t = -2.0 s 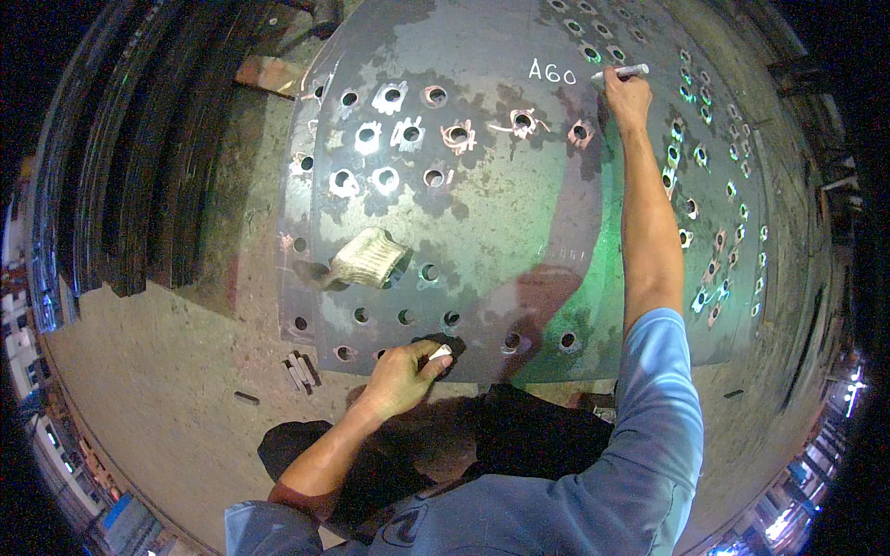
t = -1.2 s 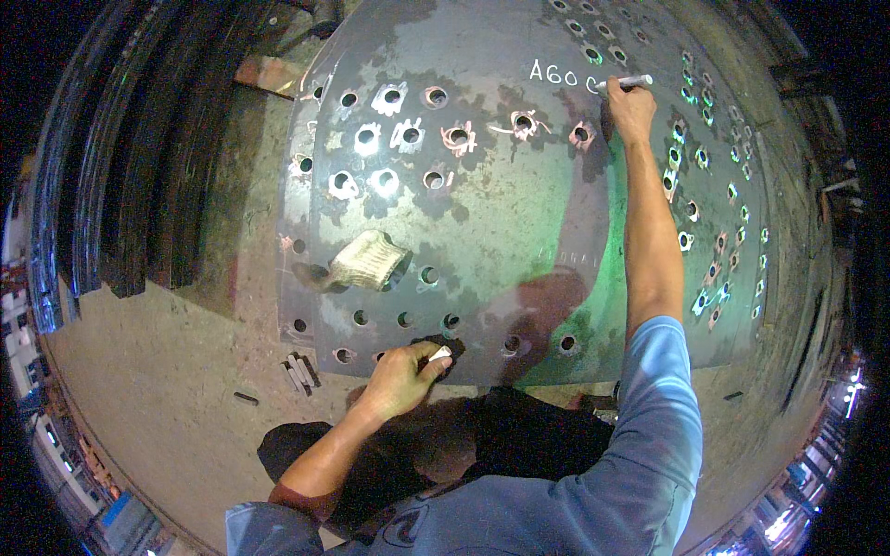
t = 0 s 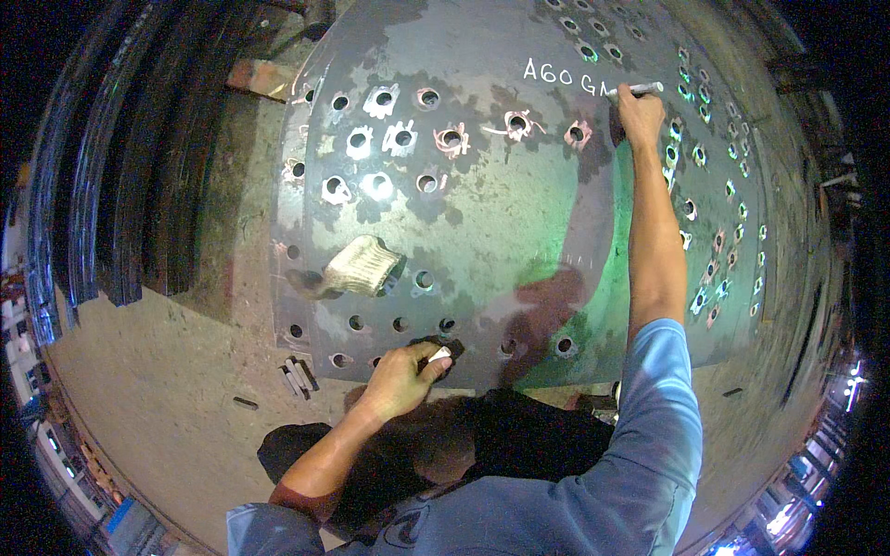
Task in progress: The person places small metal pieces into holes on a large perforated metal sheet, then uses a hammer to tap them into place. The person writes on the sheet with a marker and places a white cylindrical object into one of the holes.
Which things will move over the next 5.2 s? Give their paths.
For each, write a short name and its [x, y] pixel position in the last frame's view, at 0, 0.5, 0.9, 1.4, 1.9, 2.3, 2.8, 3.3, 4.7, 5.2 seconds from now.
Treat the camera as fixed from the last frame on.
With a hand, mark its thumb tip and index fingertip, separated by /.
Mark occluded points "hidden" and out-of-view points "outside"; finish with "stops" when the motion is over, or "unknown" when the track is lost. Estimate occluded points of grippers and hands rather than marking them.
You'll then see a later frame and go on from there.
white paint marker: [638, 89] [651, 90] [651, 97] [648, 87] [678, 211] [664, 330] [598, 327] [571, 309] [547, 298] [588, 301]
white marker cap: [439, 354] [441, 355] [438, 353] [437, 353] [459, 373] [471, 401] [443, 386] [455, 354] [463, 348] [469, 348]
left hand: [448, 360]/[439, 358] [446, 361]/[438, 358] [448, 359]/[439, 355] [447, 359]/[439, 355] [467, 379]/[458, 372] [479, 409]/[473, 398] [450, 393]/[444, 383] [461, 363]/[457, 347] [470, 356]/[465, 342] [476, 357]/[471, 341]
right hand: [618, 82]/[628, 98] [633, 85]/[643, 101] [636, 91]/[644, 108] [633, 80]/[641, 98] [664, 196]/[655, 199] [621, 307]/[621, 302] [588, 313]/[590, 307] [553, 296]/[558, 288] [527, 290]/[538, 275] [569, 287]/[575, 282]

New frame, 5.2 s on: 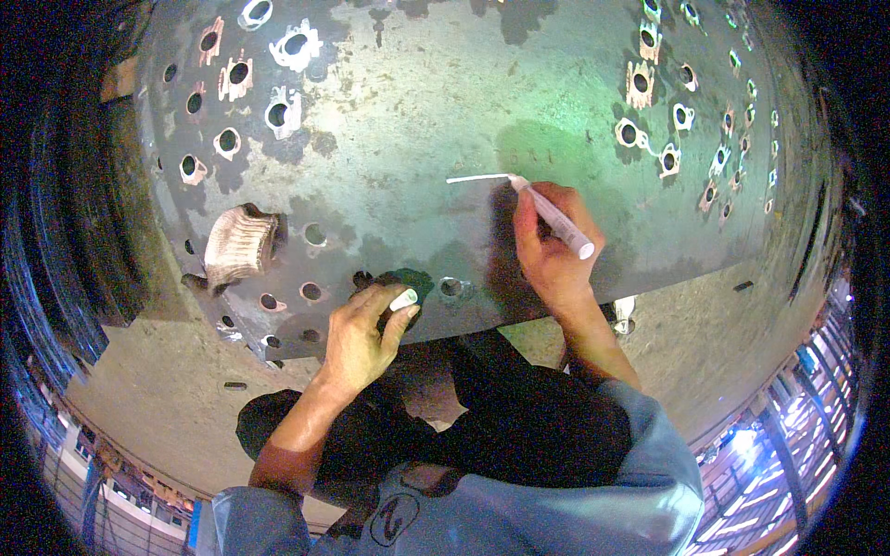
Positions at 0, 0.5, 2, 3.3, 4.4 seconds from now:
white paint marker: [552, 217] [601, 209] [500, 161] [615, 194] [509, 160]
right hand: [521, 199]/[528, 191] [575, 188]/[581, 187] [461, 154]/[467, 149] [585, 175]/[590, 174] [472, 155]/[476, 146]

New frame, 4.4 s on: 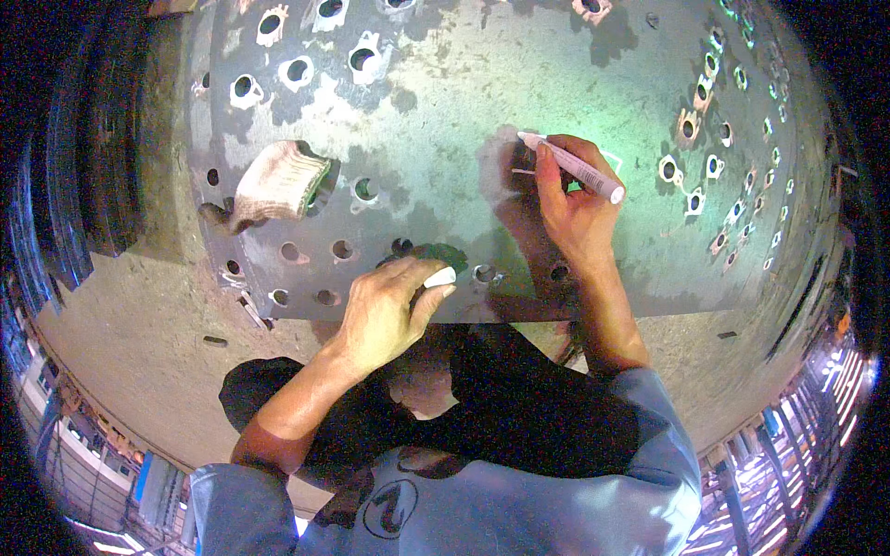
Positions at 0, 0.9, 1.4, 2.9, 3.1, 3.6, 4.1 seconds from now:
white paint marker: [572, 165] [591, 250] [573, 334] [521, 331] [528, 326] [579, 384] [570, 440]
white marker cap: [439, 278] [443, 291] [455, 321] hidden hidden hidden hidden
left hand: [444, 290]/[438, 269] [447, 304]/[442, 282] [460, 338]/[457, 313] [462, 354]/[463, 332] [468, 347]/[468, 324] [522, 391]/[524, 367] [522, 447]/[529, 428]
right hand: [540, 152]/[543, 145] [560, 239]/[557, 235] [580, 325]/[564, 319] [520, 329]/[517, 335] [535, 318]/[528, 319] [579, 375]/[575, 380] [570, 436]/[564, 435]

